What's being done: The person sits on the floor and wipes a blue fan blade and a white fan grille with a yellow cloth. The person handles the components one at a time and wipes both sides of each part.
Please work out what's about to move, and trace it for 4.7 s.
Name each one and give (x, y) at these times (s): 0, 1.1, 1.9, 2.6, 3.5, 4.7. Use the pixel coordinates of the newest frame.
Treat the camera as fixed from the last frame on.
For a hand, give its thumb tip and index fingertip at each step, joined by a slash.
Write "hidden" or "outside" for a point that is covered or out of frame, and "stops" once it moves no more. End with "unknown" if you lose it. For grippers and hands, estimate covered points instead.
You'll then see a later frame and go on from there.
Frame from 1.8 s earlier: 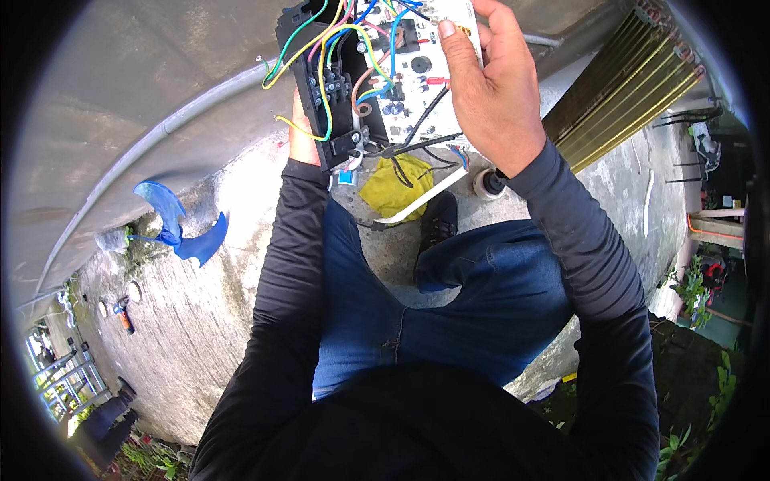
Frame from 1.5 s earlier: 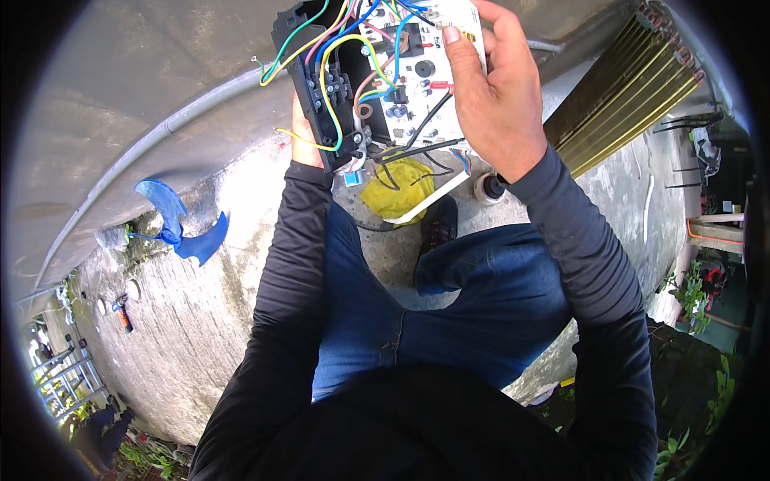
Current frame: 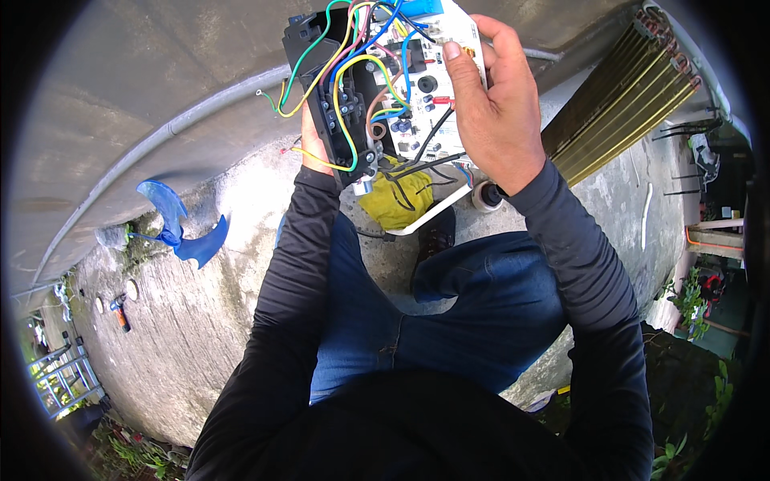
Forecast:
black control box with circuit board and wires: (379, 87) (378, 86) (386, 84) (316, 106) (349, 106) (350, 107)
left hand: (307, 93)/(341, 79) (302, 99)/(334, 76) (329, 96)/(351, 78) (336, 105)/(360, 86) (363, 100)/(369, 82) (367, 110)/(364, 84)
right hand: (449, 50)/(458, 27) (449, 48)/(463, 23) (447, 60)/(465, 30) (408, 99)/(400, 65) (397, 127)/(390, 76) (399, 132)/(398, 68)

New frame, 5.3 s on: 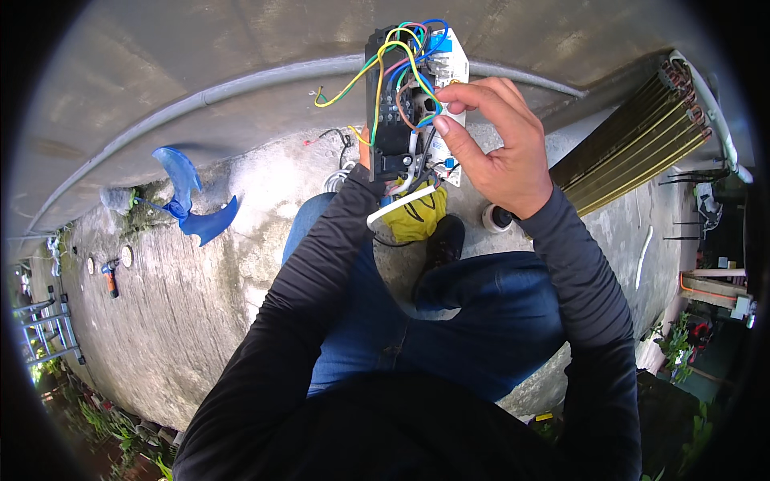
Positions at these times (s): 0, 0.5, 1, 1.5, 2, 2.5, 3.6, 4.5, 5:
black control box with circuit board and wires: (411, 106) (407, 105) (412, 105) (411, 106) (411, 107) (414, 106) (411, 106) (402, 110) (391, 112)
left hand: (419, 108)/(420, 89) (414, 112)/(423, 94) (425, 117)/(432, 99) (423, 107)/(434, 95) (428, 116)/(434, 93) (428, 116)/(428, 95) (429, 121)/(425, 90) (412, 114)/(417, 94) (402, 116)/(412, 102)
right hand: (445, 125)/(447, 104) (433, 140)/(433, 128) (430, 126)/(433, 112) (431, 128)/(428, 114) (433, 129)/(429, 115) (446, 126)/(440, 105) (453, 122)/(442, 113) (444, 118)/(455, 120) (438, 126)/(444, 119)

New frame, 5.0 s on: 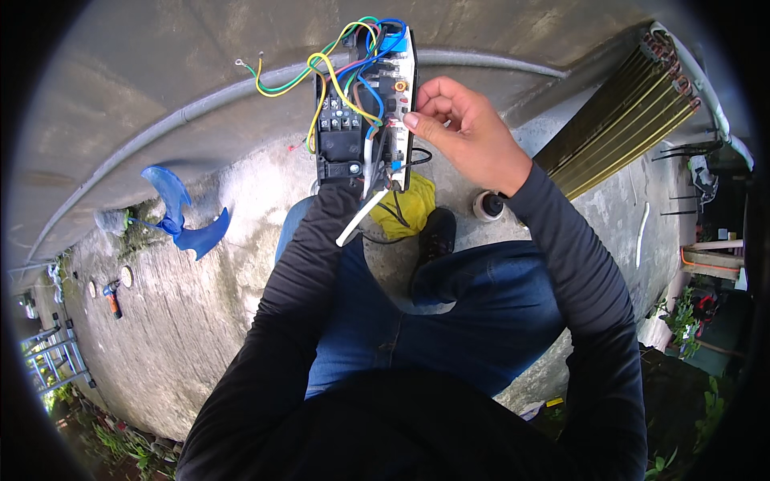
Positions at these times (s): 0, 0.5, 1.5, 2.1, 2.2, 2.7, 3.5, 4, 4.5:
black control box with circuit board and wires: (363, 111) (360, 104) (331, 92) (340, 92) (348, 95) (322, 91) (325, 90) (309, 91) (294, 100)
left hand: (377, 114)/(386, 98) (372, 112)/(387, 102) (366, 130)/(357, 107) (341, 110)/(358, 104) (344, 108)/(363, 104) (317, 104)/(342, 95) (320, 103)/(324, 94) (307, 101)/(322, 91) (313, 102)/(332, 91)
right hand: (410, 121)/(416, 113) (400, 119)/(407, 119) (392, 162)/(394, 161) (384, 162)/(400, 121) (377, 161)/(396, 122) (389, 154)/(390, 125) (388, 139)/(396, 137) (392, 139)/(382, 122) (409, 161)/(405, 158)

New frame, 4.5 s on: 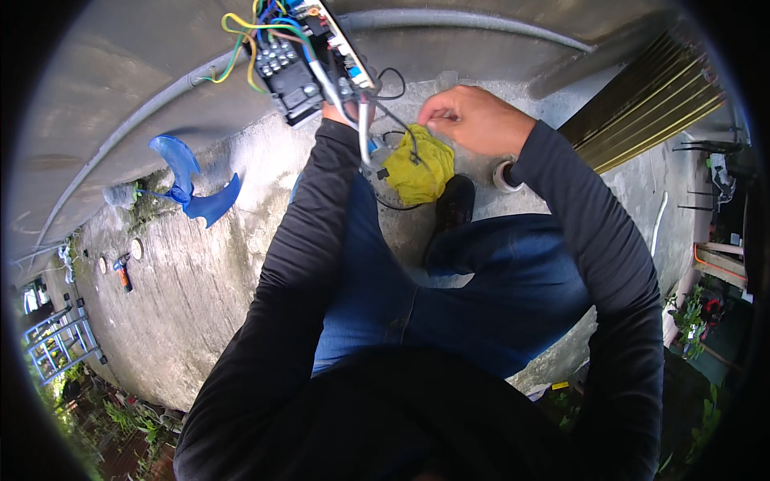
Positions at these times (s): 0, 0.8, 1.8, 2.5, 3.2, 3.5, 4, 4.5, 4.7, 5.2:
black control box with circuit board and wires: (307, 60) (311, 81) (357, 54) (397, 59) (434, 63) (413, 37) (383, 16) (401, 33) (445, 40) (446, 92)
yellow cloth: (419, 166) (414, 137) (383, 21) (508, 69) (522, 52) (567, 43) (375, 40) (455, 128) (448, 139) (478, 152)
left hand: (328, 61)/(348, 51) (322, 78)/(366, 68) (402, 90)/(437, 103) (399, 83)/(439, 80) (406, 74)/(421, 71) (359, 42)/(393, 56) (365, 50)/(377, 63) (347, 53)/(366, 68) (402, 57)/(412, 73) (391, 69)/(379, 74)
right hand: (430, 122)/(425, 119) (421, 102)/(424, 105) (354, 138)/(364, 118) (577, 28)/outside (574, 13)/(543, 9) (678, 31)/outside (426, 83)/(400, 47) (522, 24)/(509, 12) (490, 67)/(499, 55) (479, 99)/(483, 88)

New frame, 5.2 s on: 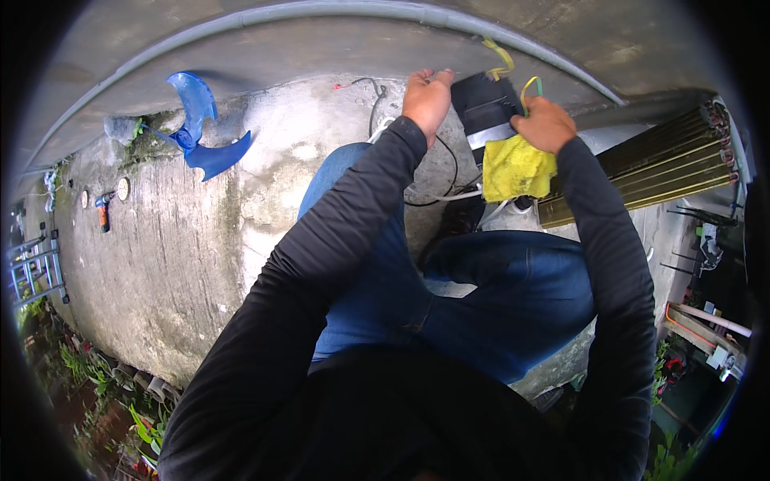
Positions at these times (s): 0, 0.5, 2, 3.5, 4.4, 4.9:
black control box with circuit board and wires: (487, 106) (448, 110) (440, 109) stops
yellow cloth: (517, 168) (485, 149) (559, 231) (430, 126) (420, 151) (454, 124)
coiled white power cord: (383, 130) (383, 130) (414, 108) (383, 86) (353, 94) (356, 102)
left hand: (452, 69)/(432, 70) (277, 107)/(287, 106) (373, 87)/(371, 94) (369, 79)/(370, 90) (343, 74)/(335, 86) (351, 89)/(338, 104)
right hand: (519, 121)/(523, 111) (481, 114)/(480, 100) (591, 169)/(588, 142) (428, 84)/(425, 69) (425, 145)/(417, 128) (471, 92)/(465, 93)

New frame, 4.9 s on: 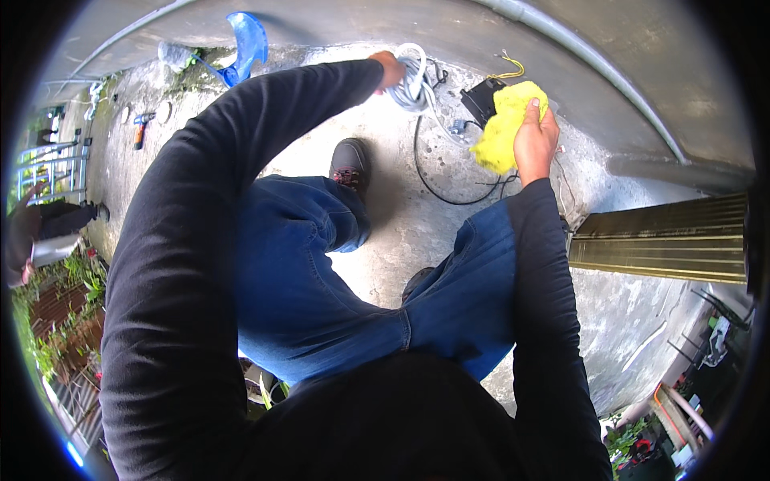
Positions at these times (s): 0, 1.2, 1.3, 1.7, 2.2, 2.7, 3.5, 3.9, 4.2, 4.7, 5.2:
yellow cloth: (508, 126) (488, 141) (480, 138) (449, 116) (391, 85) (562, 124) (590, 112) (694, 140) (539, 77) (564, 26) (638, 10)
blue fan blade: (243, 51) (243, 51) (239, 56) (238, 47) (259, 14) (483, 8) (515, 8) (510, 12) outside (439, 132) (494, 95)
coiled white power cord: (411, 78) (436, 142) (436, 142) (436, 142) (436, 142) (436, 142) (436, 142) (436, 142) hidden hidden hidden
left hand: (409, 64)/(393, 77) (257, 86)/(232, 55) (257, 85)/(232, 53) (258, 82)/(233, 50) (304, 89)/(256, 23) (492, 13)/outside outside outside outside (522, 40)/(525, 43) (510, 11)/(505, 17)
right hand: (534, 98)/(527, 97) (487, 128)/(498, 104) (482, 126)/(492, 103) (444, 115)/(446, 97) (381, 92)/(369, 84) (558, 97)/(551, 83) (638, 74)/(614, 54) (666, 127)/(662, 81) (494, 68)/(521, 25) (528, 8)/outside unknown

